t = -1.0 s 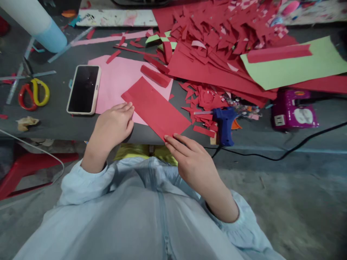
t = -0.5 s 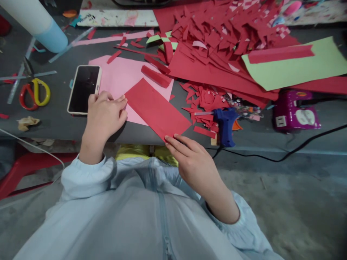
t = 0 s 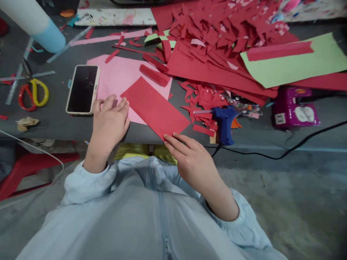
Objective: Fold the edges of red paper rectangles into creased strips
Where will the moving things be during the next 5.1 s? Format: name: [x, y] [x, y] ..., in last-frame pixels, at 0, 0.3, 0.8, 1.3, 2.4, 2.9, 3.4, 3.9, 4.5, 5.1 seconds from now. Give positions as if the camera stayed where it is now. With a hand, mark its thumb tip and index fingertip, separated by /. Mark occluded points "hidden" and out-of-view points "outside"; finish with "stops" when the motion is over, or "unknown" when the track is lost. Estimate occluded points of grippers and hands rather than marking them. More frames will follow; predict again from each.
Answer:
left hand: [127, 115]/[131, 103] [139, 129]/[145, 117] [158, 147]/[161, 137] [157, 150]/[163, 141] [129, 118]/[133, 106] [157, 148]/[160, 136] [155, 149]/[160, 135] [154, 149]/[160, 135] [125, 113]/[132, 104] [121, 109]/[128, 101]
right hand: [183, 153]/[165, 143] [182, 153]/[165, 143] [182, 153]/[164, 143] [182, 154]/[166, 143] [182, 153]/[166, 145] [184, 153]/[166, 144] [201, 151]/[184, 143] [178, 152]/[162, 141] [177, 153]/[162, 142] [179, 157]/[163, 142]

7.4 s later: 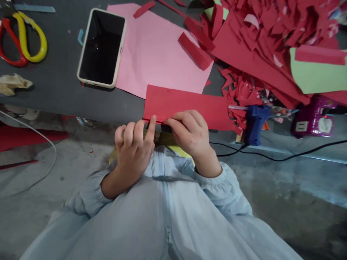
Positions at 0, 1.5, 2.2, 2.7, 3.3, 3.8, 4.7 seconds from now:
left hand: [150, 137]/[156, 119] [149, 142]/[154, 124] [149, 134]/[158, 118] [148, 123]/[154, 118] [151, 118]/[151, 111] [152, 114]/[149, 115] [153, 112]/[149, 113]
right hand: [172, 123]/[164, 124] [170, 116]/[168, 114] [188, 121]/[194, 123] [205, 124]/[210, 126] [199, 122]/[203, 125] [165, 120]/[168, 117] [165, 114]/[167, 115]

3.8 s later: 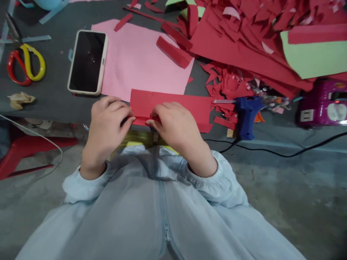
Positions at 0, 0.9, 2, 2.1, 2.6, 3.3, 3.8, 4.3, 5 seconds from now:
left hand: [134, 117]/[134, 117] [134, 115]/[133, 116] [143, 143]/[141, 123] [143, 143]/[140, 124] [140, 142]/[140, 124] [140, 140]/[144, 123] [138, 140]/[145, 125] [138, 139]/[143, 127] [140, 141]/[151, 126]
right hand: [149, 121]/[154, 118] [149, 116]/[153, 116] [150, 117]/[152, 118] [150, 117]/[152, 118] [149, 117]/[151, 116] [148, 116]/[145, 117] [148, 118]/[146, 117] [147, 119]/[146, 116] [169, 122]/[177, 114]

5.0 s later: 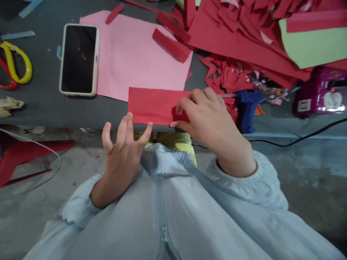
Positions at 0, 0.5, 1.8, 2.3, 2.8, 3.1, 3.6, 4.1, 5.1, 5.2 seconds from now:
red paper rectangle: [172, 107] [171, 107] [166, 113] [166, 114] [166, 110] [168, 107] stops
left hand: [141, 142]/[153, 125] [148, 138]/[159, 123] [137, 134]/[145, 127] [135, 136]/[144, 126] [141, 147]/[148, 132] [143, 144]/[141, 125] [146, 137]/[141, 117] [144, 136]/[140, 117] [154, 137]/[153, 116] [154, 138]/[154, 116]
right hand: [170, 120]/[178, 111] [184, 122]/[198, 114] [197, 133]/[190, 136] [197, 137]/[193, 136] [187, 126]/[191, 127] [184, 121]/[193, 125] [185, 119]/[193, 125] [185, 117]/[194, 123] [183, 117]/[191, 122] [184, 115]/[191, 122]

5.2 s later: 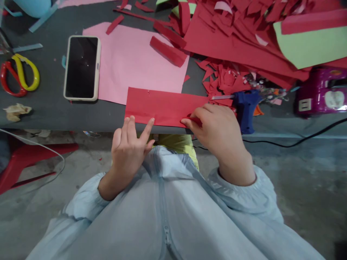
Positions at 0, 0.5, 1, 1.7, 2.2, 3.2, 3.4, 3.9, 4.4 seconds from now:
left hand: [154, 140]/[153, 119] [155, 138]/[151, 119] [160, 143]/[167, 121] [164, 142]/[169, 121] [161, 138]/[169, 120] [192, 143]/[200, 127] [191, 143]/[198, 129] [157, 134]/[158, 122] [135, 132]/[135, 121]
right hand: [182, 118]/[190, 123] [184, 120]/[193, 127] [194, 122]/[197, 119] [183, 149]/[173, 126] [197, 152]/[190, 129] [206, 152]/[202, 130] [207, 151]/[202, 132] [206, 154]/[202, 133] [204, 151]/[202, 133]

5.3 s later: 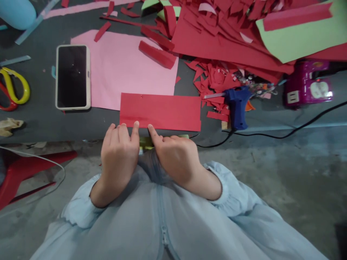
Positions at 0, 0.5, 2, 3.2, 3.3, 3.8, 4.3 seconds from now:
left hand: [133, 135]/[137, 123] [130, 137]/[137, 123] [136, 145]/[139, 125] stops
right hand: [162, 140]/[150, 128] [199, 146]/[184, 130] [206, 142]/[198, 125] [196, 126]/[199, 116] [196, 125]/[199, 118] [190, 124]/[200, 120] [187, 124]/[198, 124]

